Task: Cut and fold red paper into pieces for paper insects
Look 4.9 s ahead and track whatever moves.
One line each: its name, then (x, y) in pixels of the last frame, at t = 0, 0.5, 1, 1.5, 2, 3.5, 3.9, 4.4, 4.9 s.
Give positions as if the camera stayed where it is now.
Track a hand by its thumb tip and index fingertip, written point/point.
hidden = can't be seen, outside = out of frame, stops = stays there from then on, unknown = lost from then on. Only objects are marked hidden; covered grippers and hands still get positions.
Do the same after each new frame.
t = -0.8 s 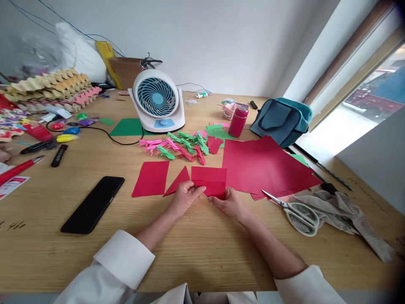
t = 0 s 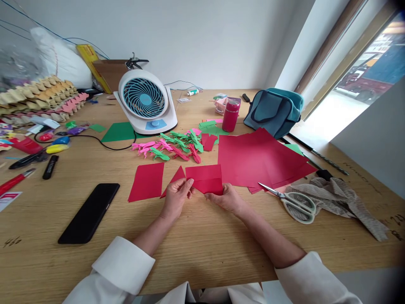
folded red paper: (206, 182) (200, 176) (200, 180) (197, 183) (203, 188) (191, 173) (179, 151) (185, 156) (190, 161)
white-handled scissors: (292, 203) (292, 203) (292, 203) (292, 203) (292, 203) (250, 195) (218, 183) (212, 198) (213, 198)
left hand: (194, 179)/(192, 189) (203, 187)/(198, 191) (187, 176)/(185, 182) (180, 173)/(179, 180) (194, 181)/(189, 182) (187, 173)/(189, 165) (176, 154)/(178, 143) (183, 160)/(186, 147) (187, 165)/(192, 151)
right hand: (205, 195)/(209, 199) (205, 194)/(207, 198) (202, 201)/(205, 205) (203, 210)/(209, 210) (206, 191)/(214, 198) (249, 198)/(248, 196) (215, 180)/(210, 185) (207, 196)/(204, 202) (207, 195)/(205, 203)

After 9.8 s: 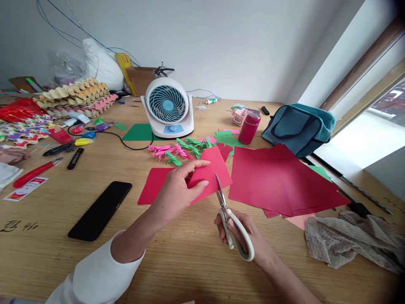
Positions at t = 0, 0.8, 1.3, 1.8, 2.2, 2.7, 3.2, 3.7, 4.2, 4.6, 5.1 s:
folded red paper: (208, 177) (206, 177) (206, 178) (208, 183) (209, 184) (208, 186) (206, 191) (209, 197) (209, 197) (209, 202) (209, 203)
left hand: (205, 182)/(209, 164) (205, 181)/(207, 162) (204, 181)/(208, 163) (207, 185)/(210, 167) (207, 186)/(211, 168) (210, 185)/(210, 169) (208, 182)/(207, 179) (213, 188)/(213, 184) (212, 188)/(213, 184) (214, 191)/(215, 187) (214, 191)/(215, 187)
right hand: (225, 219)/(217, 225) (225, 220)/(222, 228) (224, 220)/(220, 227) (225, 219)/(222, 226) (225, 218)/(222, 225) (224, 219)/(223, 226) (223, 219)/(222, 226) (224, 218)/(220, 222) (223, 218)/(221, 223) (223, 218)/(222, 223) (224, 218)/(225, 226)

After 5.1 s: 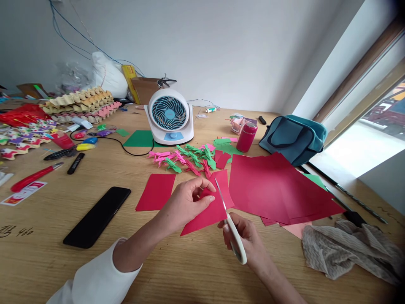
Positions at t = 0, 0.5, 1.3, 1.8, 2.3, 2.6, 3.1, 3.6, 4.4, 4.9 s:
folded red paper: (208, 209) (206, 215) (207, 220) (206, 220) (204, 219) (199, 198) (173, 196) (186, 202) (189, 210) (189, 211)
white-handled scissors: (231, 225) (230, 228) (230, 228) (230, 227) (229, 224) (229, 217) (298, 229) (339, 267) stops
red paper strip: hidden hidden (225, 193) (225, 193) (244, 193) (244, 193) (244, 193) (244, 193) (247, 192) (221, 191)
left hand: (213, 197)/(213, 194) (210, 191)/(213, 193) (212, 196)/(214, 198) (212, 196)/(215, 199) (211, 194)/(213, 196) (202, 179)/(202, 177) (174, 185)/(174, 178) (182, 193)/(186, 187) (188, 200)/(193, 197) (187, 201)/(192, 199)
right hand: (221, 225)/(223, 234) (217, 228)/(224, 237) (220, 230)/(225, 238) (221, 230)/(227, 238) (219, 226)/(226, 235) (223, 216)/(229, 224) (296, 236)/(299, 233) (283, 227)/(283, 223) (246, 200)/(251, 195) (219, 196)/(222, 202)

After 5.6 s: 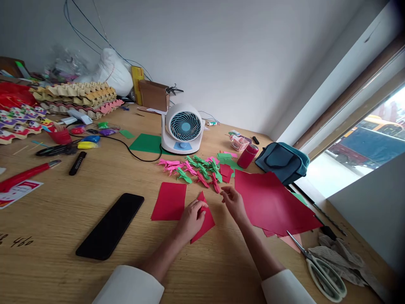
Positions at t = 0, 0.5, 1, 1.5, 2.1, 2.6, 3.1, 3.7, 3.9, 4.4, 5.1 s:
folded red paper: (204, 220) (204, 209) (210, 209) (210, 206) (208, 207) (209, 208) (208, 209) (208, 213) (206, 213) (201, 210) (209, 214)
left hand: (201, 212)/(208, 210) (197, 203)/(199, 195) (209, 212)/(206, 217) (209, 208)/(205, 215) (203, 205)/(201, 210) (200, 203)/(195, 208) (204, 208)/(198, 209) (201, 205)/(195, 209) (197, 201)/(191, 208) (196, 199)/(189, 198) (204, 210)/(205, 208)
right hand: (222, 191)/(222, 190) (216, 204)/(212, 205) (221, 208)/(221, 213) (211, 217)/(211, 216) (206, 216)/(209, 215) (210, 220)/(208, 211) (206, 220)/(207, 211) (202, 223)/(202, 224) (200, 225)/(202, 230) (196, 230)/(197, 233) (274, 240)/(274, 237)

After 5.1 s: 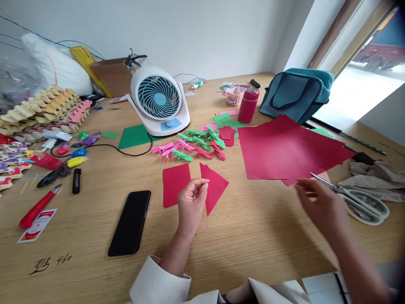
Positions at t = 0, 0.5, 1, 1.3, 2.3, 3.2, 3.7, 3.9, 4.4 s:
folded red paper: (214, 187) (216, 189) (202, 208) (185, 233) (203, 231) (201, 235) (200, 234) (199, 235) (194, 237)
white-handled scissors: (356, 202) (330, 205) (297, 208) (251, 252) (262, 277) (259, 278) (258, 278) (257, 277) (259, 282)
left hand: (207, 185)/(209, 182) (210, 190)/(214, 183) (198, 214)/(196, 196) (185, 234)/(176, 207) (200, 234)/(197, 206) (200, 237)/(205, 220) (197, 239)/(203, 220) (196, 239)/(202, 220) (188, 244)/(195, 224)

